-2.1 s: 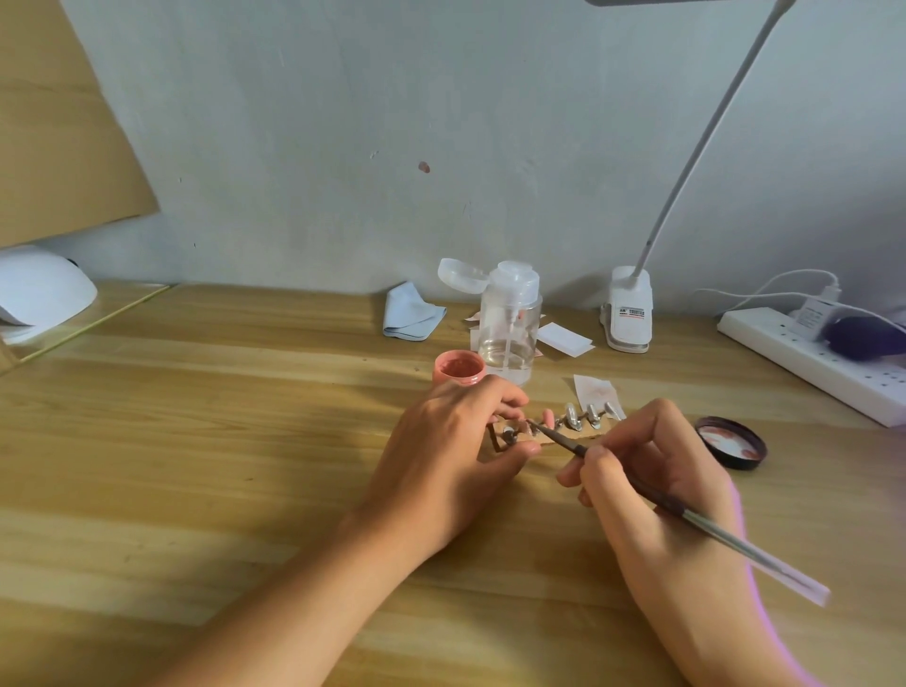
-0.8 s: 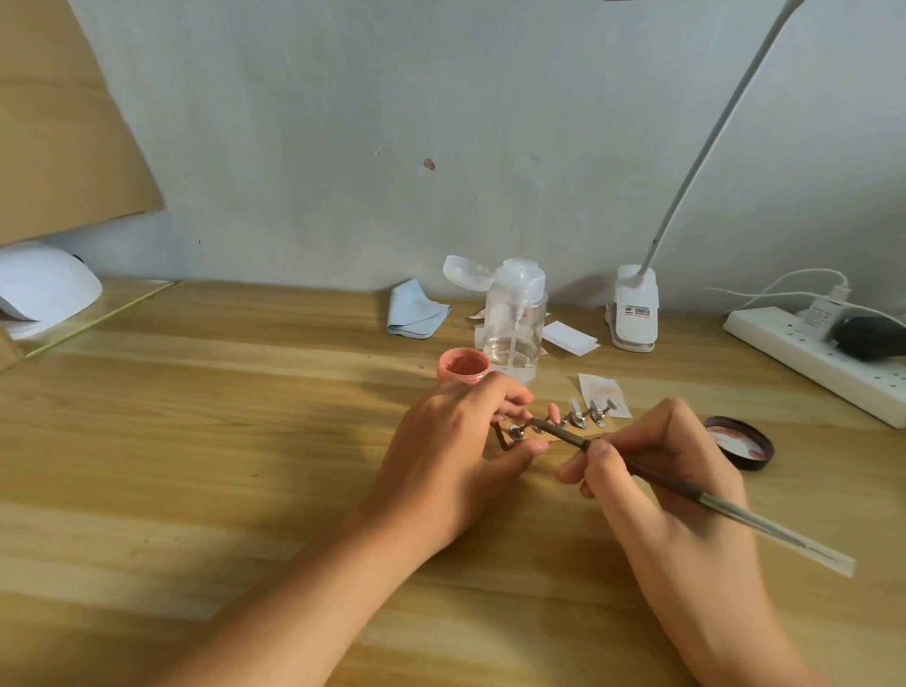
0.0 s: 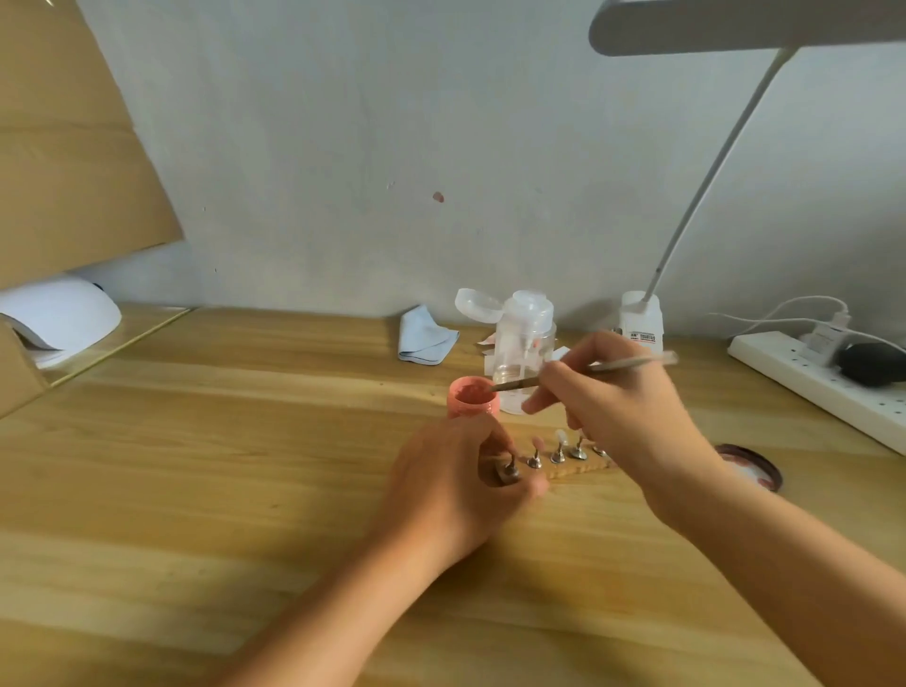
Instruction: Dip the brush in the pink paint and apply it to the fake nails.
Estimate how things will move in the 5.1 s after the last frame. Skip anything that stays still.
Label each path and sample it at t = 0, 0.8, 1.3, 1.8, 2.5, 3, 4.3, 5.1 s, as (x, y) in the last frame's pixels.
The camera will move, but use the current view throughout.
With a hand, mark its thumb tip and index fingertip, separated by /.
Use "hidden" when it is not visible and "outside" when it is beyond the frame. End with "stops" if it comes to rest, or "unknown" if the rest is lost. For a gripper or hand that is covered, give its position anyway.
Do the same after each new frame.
thin nail brush with clear handle: (580, 371) (655, 452) (651, 511) (664, 518) (661, 519) (678, 520) (735, 495) (712, 516)
left hand: (548, 480)/(511, 459) (524, 478)/(522, 464) (526, 477)/(527, 449) stops
right hand: (544, 373)/(551, 378) (602, 432)/(593, 433) (582, 477)/(592, 489) (586, 485)/(604, 495) (588, 483)/(599, 492) (597, 477)/(609, 483) (655, 462)/(655, 462) (632, 469)/(641, 463)

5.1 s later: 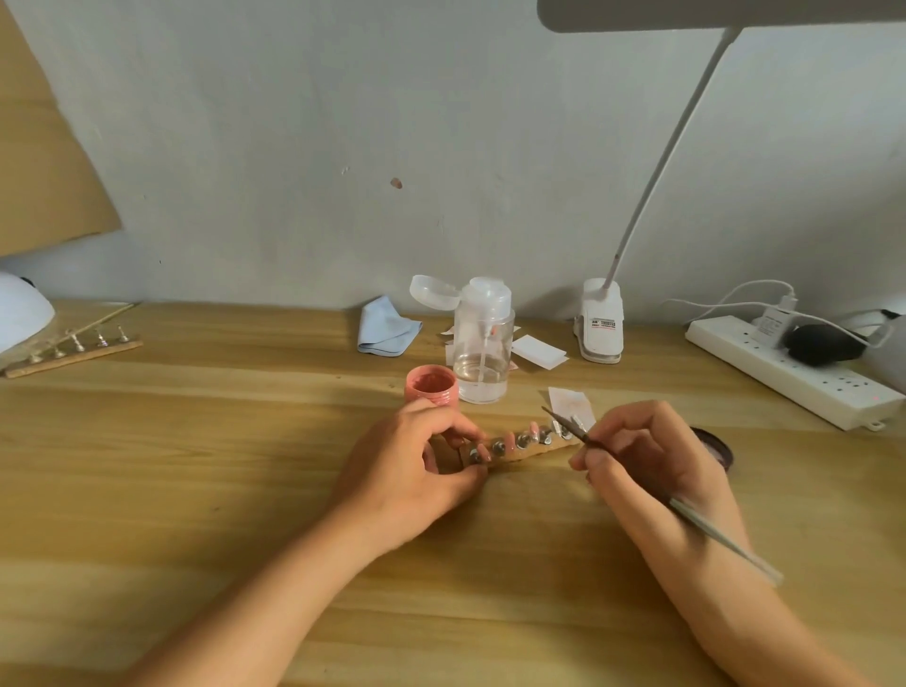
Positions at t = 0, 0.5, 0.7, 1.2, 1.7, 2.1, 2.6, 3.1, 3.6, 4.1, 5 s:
thin nail brush with clear handle: (662, 497) (677, 505) (664, 504) (671, 496) (678, 497) (682, 492) (674, 478) (671, 482) (674, 514) (659, 530) (494, 342)
left hand: (485, 471)/(486, 444) (490, 473)/(494, 441) (489, 474)/(494, 444) (489, 473)/(492, 447) (491, 475)/(493, 443) (490, 474)/(492, 444) (487, 472)/(492, 446) (485, 474)/(493, 446) (492, 474)/(497, 446) (497, 471)/(499, 441) (482, 482)/(469, 457)
right hand: (586, 453)/(594, 447) (589, 470)/(597, 462) (575, 471)/(585, 466) (585, 458)/(594, 457) (590, 461)/(600, 459) (595, 459)/(604, 466) (603, 437)/(612, 460) (600, 441)/(610, 466) (582, 470)/(597, 466) (576, 492)/(590, 481) (459, 350)/(461, 362)

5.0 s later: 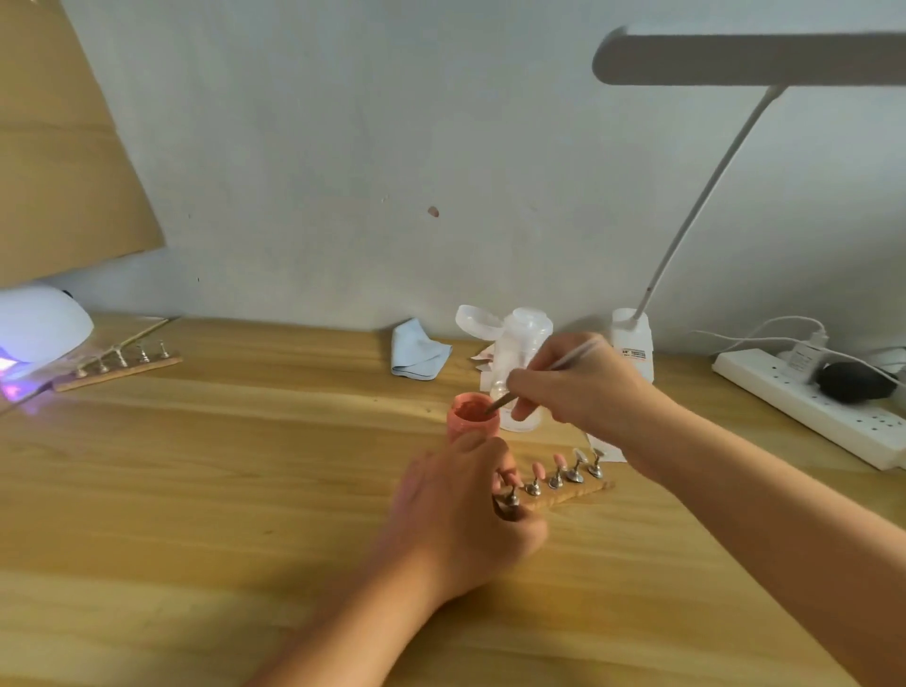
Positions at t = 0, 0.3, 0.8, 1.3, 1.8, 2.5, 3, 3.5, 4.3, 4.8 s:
thin nail brush with clear handle: (544, 375) (548, 381) (738, 539) (717, 564) (712, 562) (725, 542) (771, 559) (749, 577) (742, 603) (732, 591)
wooden holder strip with fake nails: (553, 489) (551, 489) (557, 485) (561, 487) (563, 489) (564, 489) (565, 488) (573, 481) stops
left hand: (532, 515)/(516, 488) (532, 515)/(512, 492) (532, 515)/(519, 481) (535, 515)/(525, 486) (537, 518)/(526, 488) (538, 522)/(527, 490) (536, 520)/(527, 490) (539, 506)/(534, 482) stops
right hand: (508, 382)/(512, 395) (516, 379)/(525, 385) (646, 489)/(660, 496) (623, 514)/(650, 518) (622, 513)/(648, 520) (644, 491)/(666, 504) (665, 482)/(691, 498) (653, 520)/(674, 525) (650, 551)/(665, 533) (644, 543)/(657, 527)

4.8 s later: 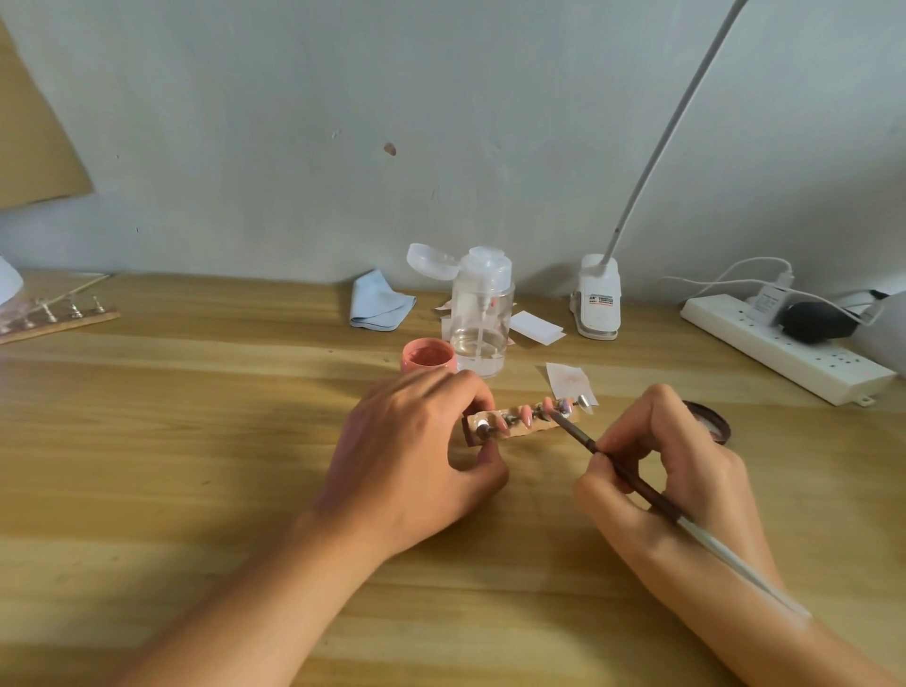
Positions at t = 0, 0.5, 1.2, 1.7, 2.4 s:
thin nail brush with clear handle: (677, 516) (679, 512) (701, 480) (684, 477) (693, 454)
right hand: (593, 474)/(606, 457) (591, 471)/(606, 457) (605, 434)/(627, 441) (600, 436)/(616, 443) (614, 414)/(619, 409)

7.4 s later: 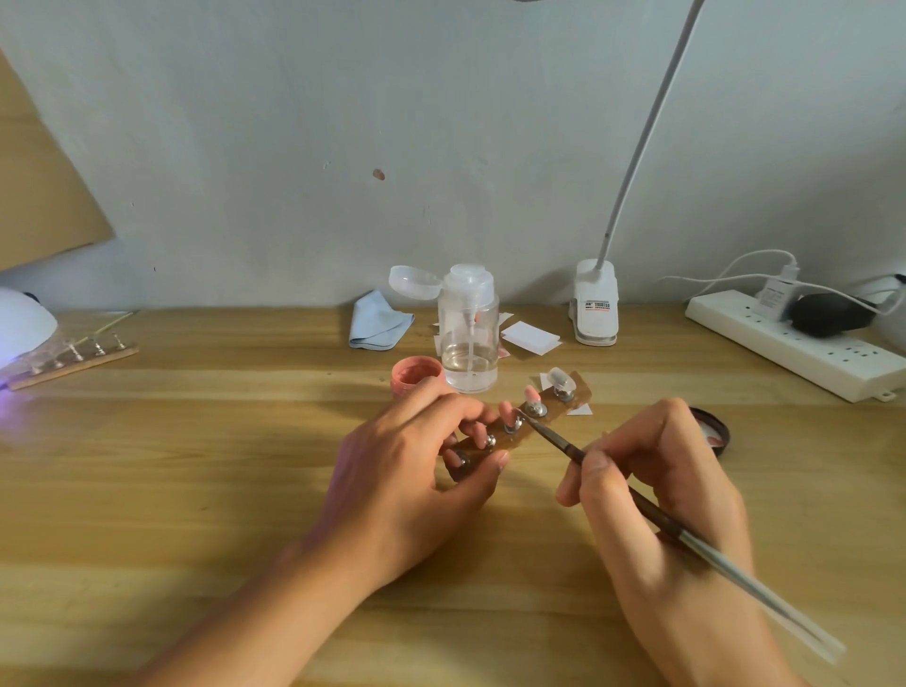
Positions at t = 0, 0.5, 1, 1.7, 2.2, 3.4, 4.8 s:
thin nail brush with clear handle: hidden hidden (672, 528) (690, 537) (686, 514) (676, 481) (672, 466)
wooden holder strip with fake nails: (517, 425) (519, 425) (519, 426) (517, 427) (508, 442) (500, 449) (496, 448)
left hand: (504, 458)/(500, 423) (507, 458)/(502, 425) (509, 460)/(503, 426) (504, 458)/(503, 427) (488, 462)/(487, 444) (486, 461)/(482, 454) (488, 462)/(482, 450)

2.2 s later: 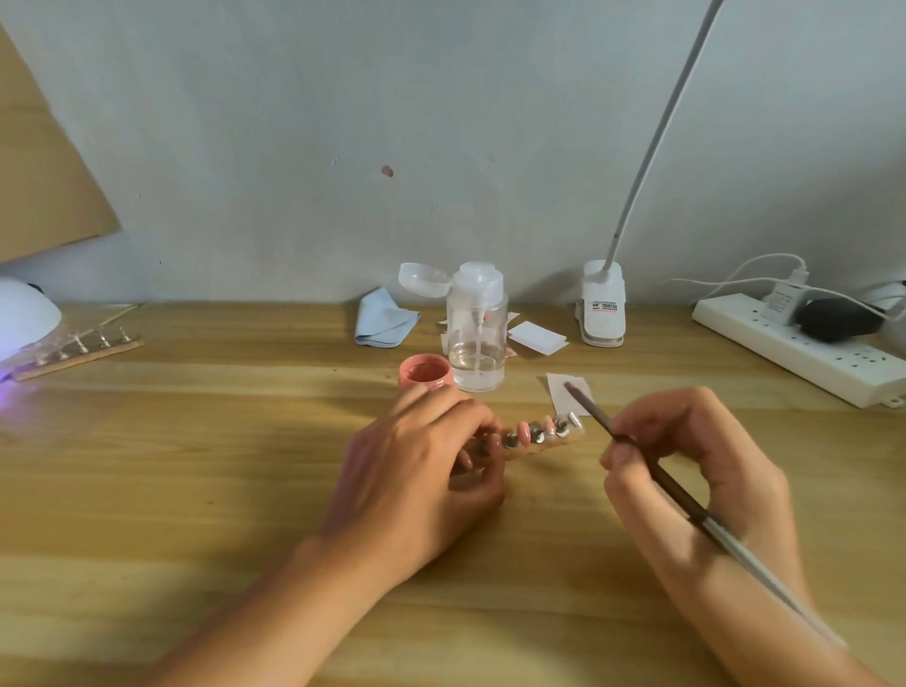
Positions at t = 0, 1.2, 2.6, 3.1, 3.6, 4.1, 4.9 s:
thin nail brush with clear handle: (701, 517) (689, 484) (685, 469) (688, 472) (708, 478) (581, 401) (519, 335)
wooden holder strip with fake nails: (517, 442) (509, 448) (505, 448) (505, 447) (504, 447) (495, 452) (491, 451)
left hand: (496, 462)/(495, 443) (494, 461)/(490, 453) (496, 462)/(490, 449) (495, 459)/(490, 448) (495, 465)/(487, 452) (491, 473)/(482, 452) (487, 471)/(477, 451)
right hand: (611, 455)/(608, 436) (599, 415)/(615, 437) (608, 456)/(617, 458) (607, 465)/(617, 458) (618, 461)/(627, 456) (528, 388)/(535, 382) (501, 323)/(497, 332)

